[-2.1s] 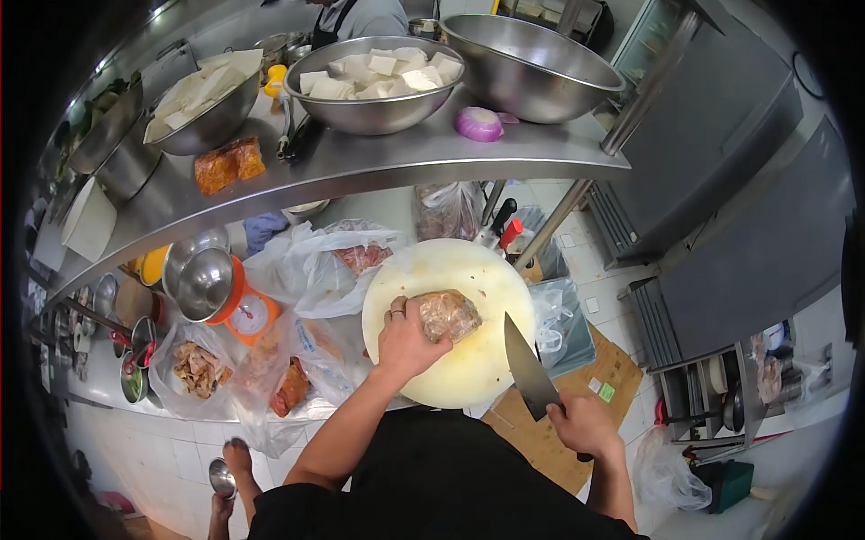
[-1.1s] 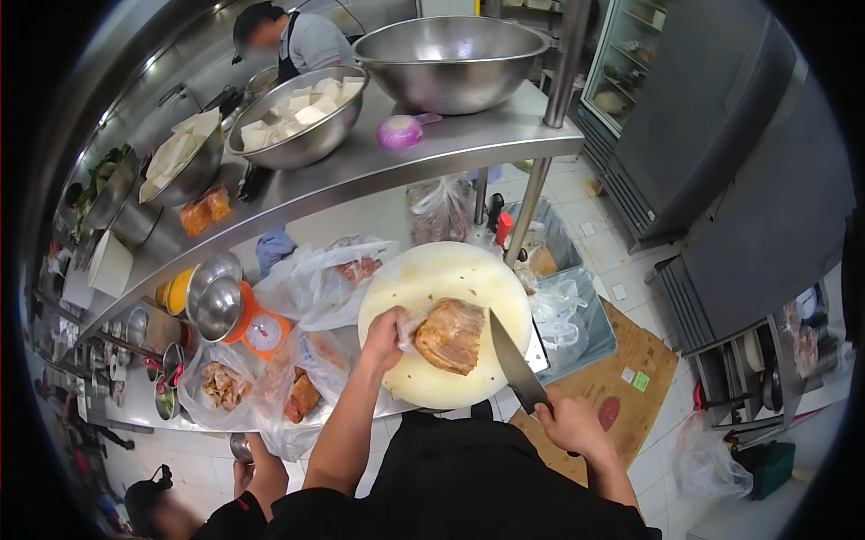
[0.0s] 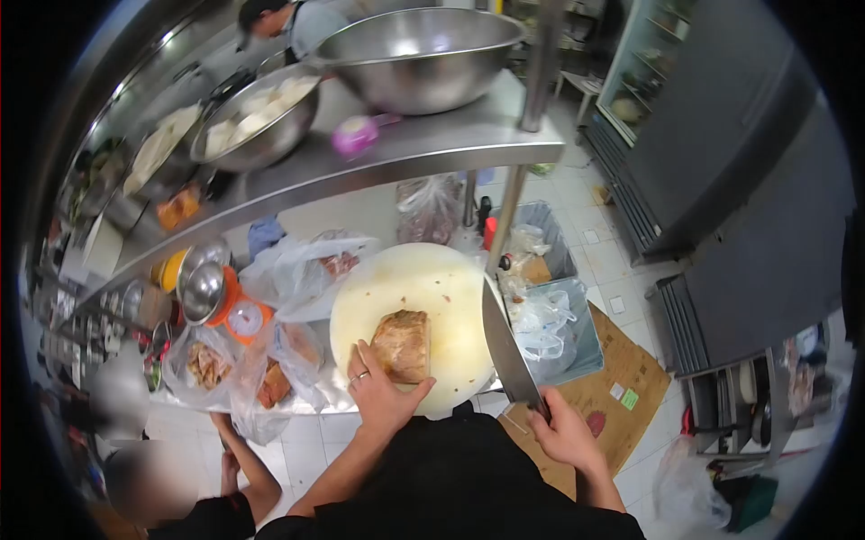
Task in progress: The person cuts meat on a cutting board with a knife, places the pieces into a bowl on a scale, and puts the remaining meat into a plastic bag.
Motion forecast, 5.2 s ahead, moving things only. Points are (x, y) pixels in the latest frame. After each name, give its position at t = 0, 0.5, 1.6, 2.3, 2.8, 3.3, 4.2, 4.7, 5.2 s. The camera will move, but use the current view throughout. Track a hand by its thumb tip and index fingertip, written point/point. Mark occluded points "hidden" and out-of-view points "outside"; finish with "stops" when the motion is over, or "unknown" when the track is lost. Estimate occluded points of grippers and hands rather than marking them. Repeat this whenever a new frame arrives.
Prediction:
large kitchen knife: (510, 354) (391, 331) (363, 322) (396, 348) (440, 427) (463, 333) (461, 333) (460, 335) (448, 334)
large tan chunk of cooked meat: (401, 346) (389, 339) (415, 323) (429, 325) (441, 312) stops
tan cut portion of meat: hidden hidden hidden hidden (376, 352) (375, 361) (193, 276) (212, 286) (207, 282)
left hand: (426, 376)/(366, 333) (372, 359)/(349, 304) (383, 339)/(372, 315) (385, 348)/(373, 322) (379, 357)/(360, 331) (376, 374)/(372, 341) (197, 285)/(182, 274) (216, 301)/(199, 283) (209, 284)/(193, 273)
right hand: (529, 412)/(532, 390) (438, 377)/(428, 328) (399, 350)/(387, 310) (430, 390)/(414, 345) (483, 438)/(472, 412) (495, 364)/(499, 350) (484, 382)/(484, 332) (480, 383)/(482, 333) (469, 383)/(472, 337)

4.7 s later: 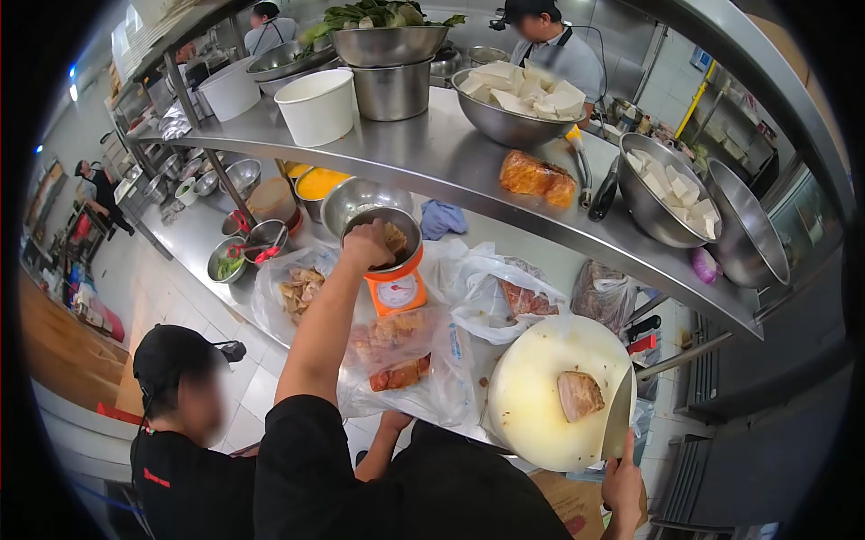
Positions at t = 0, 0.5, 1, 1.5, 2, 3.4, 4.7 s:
large kitchen knife: (618, 420) (622, 417) (614, 415) (627, 415) (613, 386) (592, 421) (539, 379)
tan cut portion of meat: (392, 239) (394, 233) (551, 379) (561, 387) (562, 384) hidden hidden
red-skinned roast pork piece: hidden hidden hidden hidden hidden (494, 332) (397, 244)
left hand: (391, 257)/(376, 225) (399, 238)/(380, 212) (559, 358)/(537, 360) (552, 396)/(568, 377) (552, 395)/(567, 377) (476, 311)/(504, 312) (400, 255)/(384, 228)
right hand: (612, 461)/(636, 426) (616, 459)/(637, 427) (609, 450)/(618, 418) (609, 453)/(615, 420) (607, 417)/(602, 381) (581, 461)/(602, 426) (538, 427)/(553, 399)

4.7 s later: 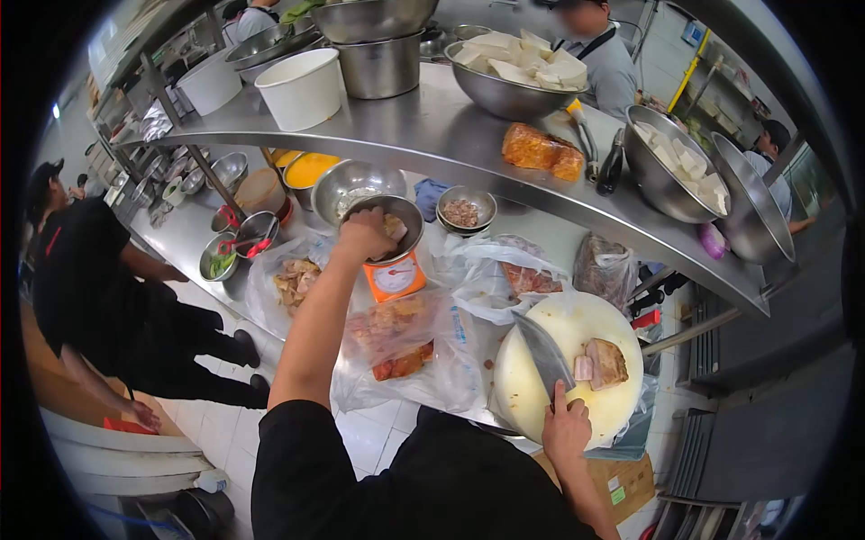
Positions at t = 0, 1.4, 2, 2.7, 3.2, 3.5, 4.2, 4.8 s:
large kitchen knife: (547, 360) (501, 409) stops
red-skinned roast pork piece: (392, 227) (448, 334) (452, 335) (452, 334) (461, 331) (450, 336) stops
left hand: (396, 238)/(378, 211) (447, 322)/(447, 314) (494, 349)/(464, 324) (504, 329)/(501, 318) (458, 342)/(452, 325) (431, 353)/(423, 336) (320, 354)/(325, 366) (308, 329)/(317, 333)
right hand: (548, 409)/(561, 380) (466, 332)/(459, 282) (476, 335)/(468, 294) (466, 339)/(465, 297) (472, 337)/(468, 295) (474, 335)/(473, 295) (373, 376)/(367, 371) (359, 366)/(353, 361)

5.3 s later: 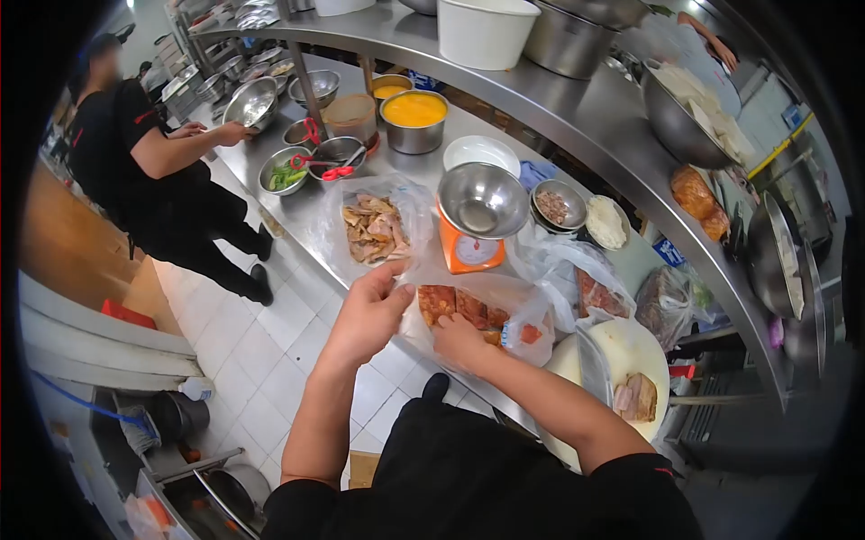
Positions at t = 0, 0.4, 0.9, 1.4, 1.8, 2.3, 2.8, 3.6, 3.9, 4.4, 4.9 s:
large kitchen knife: (595, 373) (595, 373) (597, 382) (638, 430) (640, 417) (626, 410) (624, 409) (623, 411) (626, 413) (636, 428) (642, 432)
large tan chunk of cooked meat: (638, 397) (638, 397) (646, 406) (602, 396) (606, 383) (540, 190) (487, 191) (490, 192) (524, 187) hidden hidden
red-skinned roast pork block: hidden hidden hidden hidden hidden hidden hidden hidden hidden (587, 414) (611, 415)
clear plastic bag of roast pork: (473, 319) (475, 328) (492, 332) stops
left hand: (414, 285)/(416, 266) (438, 295)/(422, 254) (645, 416)/(661, 382) (598, 405)/(638, 387) (608, 407)/(621, 363) (557, 227)/(543, 202) (487, 204)/(484, 173) (498, 214)/(487, 178) (548, 183)/(535, 184) (612, 391)/(592, 393) (621, 403)/(628, 395)
right hand: (446, 346)/(442, 341) (553, 391)/(550, 372) (597, 450)/(610, 429) (646, 468)/(647, 453) (646, 462)/(654, 443) (617, 459)/(633, 436) (610, 458)/(628, 436) (612, 459)/(629, 438) (618, 461)/(634, 440) (643, 476)/(650, 457) (646, 484)/(663, 455)

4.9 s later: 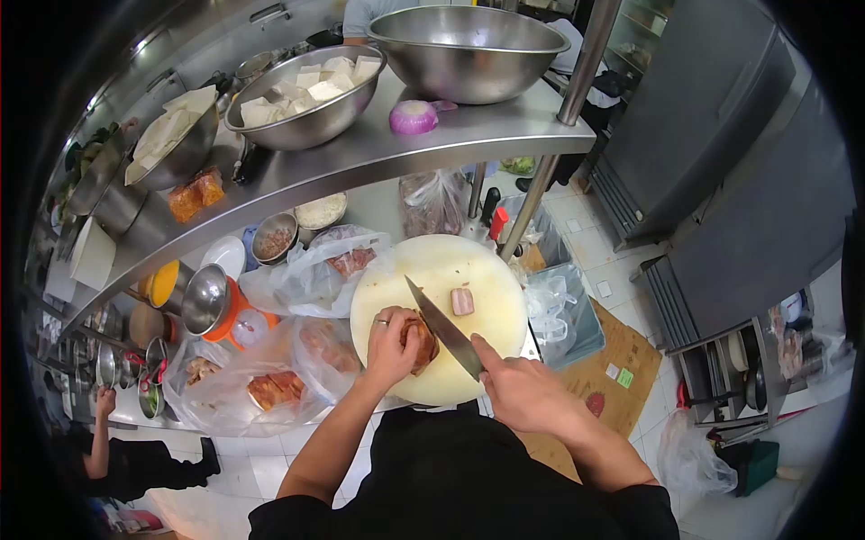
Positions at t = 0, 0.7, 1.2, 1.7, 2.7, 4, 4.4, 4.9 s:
large kitchen knife: (449, 333) (410, 300) (415, 308) (429, 301) (450, 331) (454, 333) (449, 337) (441, 338)
red-skinned roast pork block: (418, 344) (426, 343) (427, 345) (417, 342) (426, 344) (392, 342) (201, 283) (213, 301)
left hand: (415, 328)/(413, 315) (417, 327)/(416, 315) (420, 328)/(418, 315) (411, 324)/(404, 311) (422, 362)/(423, 330) (391, 344)/(380, 327) (205, 281)/(194, 280) (218, 291)/(205, 299)
right hand: (493, 378)/(486, 334) (455, 353)/(442, 307) (461, 362)/(444, 316) (471, 351)/(456, 303) (492, 373)/(478, 329) (487, 370)/(480, 325) (482, 379)/(477, 332) (473, 383)/(471, 335)

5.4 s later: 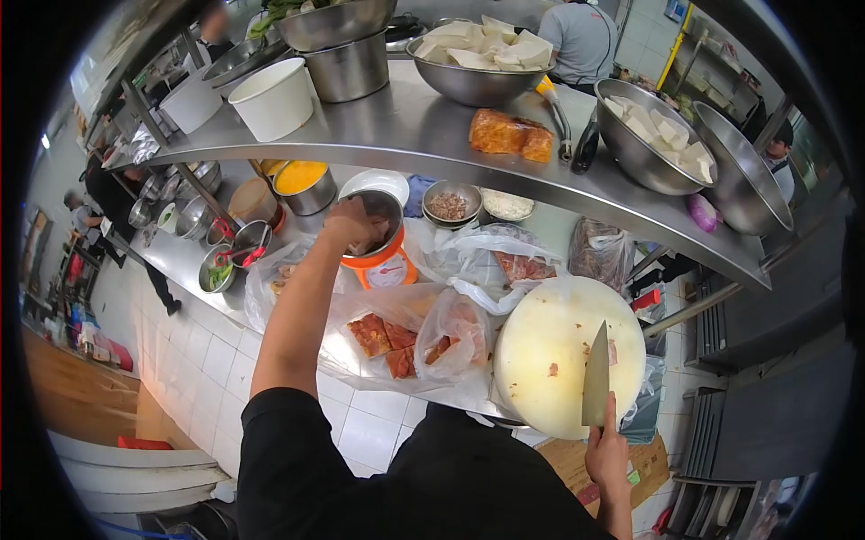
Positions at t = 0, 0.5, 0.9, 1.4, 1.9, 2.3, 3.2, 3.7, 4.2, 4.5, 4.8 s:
large kitchen knife: (596, 381) (555, 351) (460, 386) (460, 386) (460, 386) (460, 386) (460, 386) (460, 386) (460, 386) hidden hidden
red-skinned roast pork block: (374, 229) (366, 202) (382, 322) (377, 352) (379, 364) (360, 375) (367, 375) (361, 372) (369, 373) stops
clear plastic bag of roast pork: (403, 340) (403, 340) (403, 340) (397, 359) (409, 344) (395, 347) (402, 345) (416, 332) (426, 338) stops
left hand: (385, 224)/(355, 207) (366, 206)/(339, 207) (382, 322)/(382, 312) (387, 376)/(363, 333) (326, 363)/(320, 364) (300, 366)/(303, 364) (312, 342)/(317, 343) (322, 335)/(327, 338) (337, 344)/(336, 352) (348, 349)/(351, 345) (338, 344)/(342, 341)
right hand: (595, 427)/(617, 390) (558, 398)/(560, 365) (495, 401)/(485, 371) (387, 382)/(344, 306) (382, 359)/(371, 329) (372, 385)/(343, 369) (382, 374)/(361, 364) (378, 365)/(368, 360) (464, 345)/(460, 297) (461, 352)/(464, 306) (460, 349)/(464, 304)

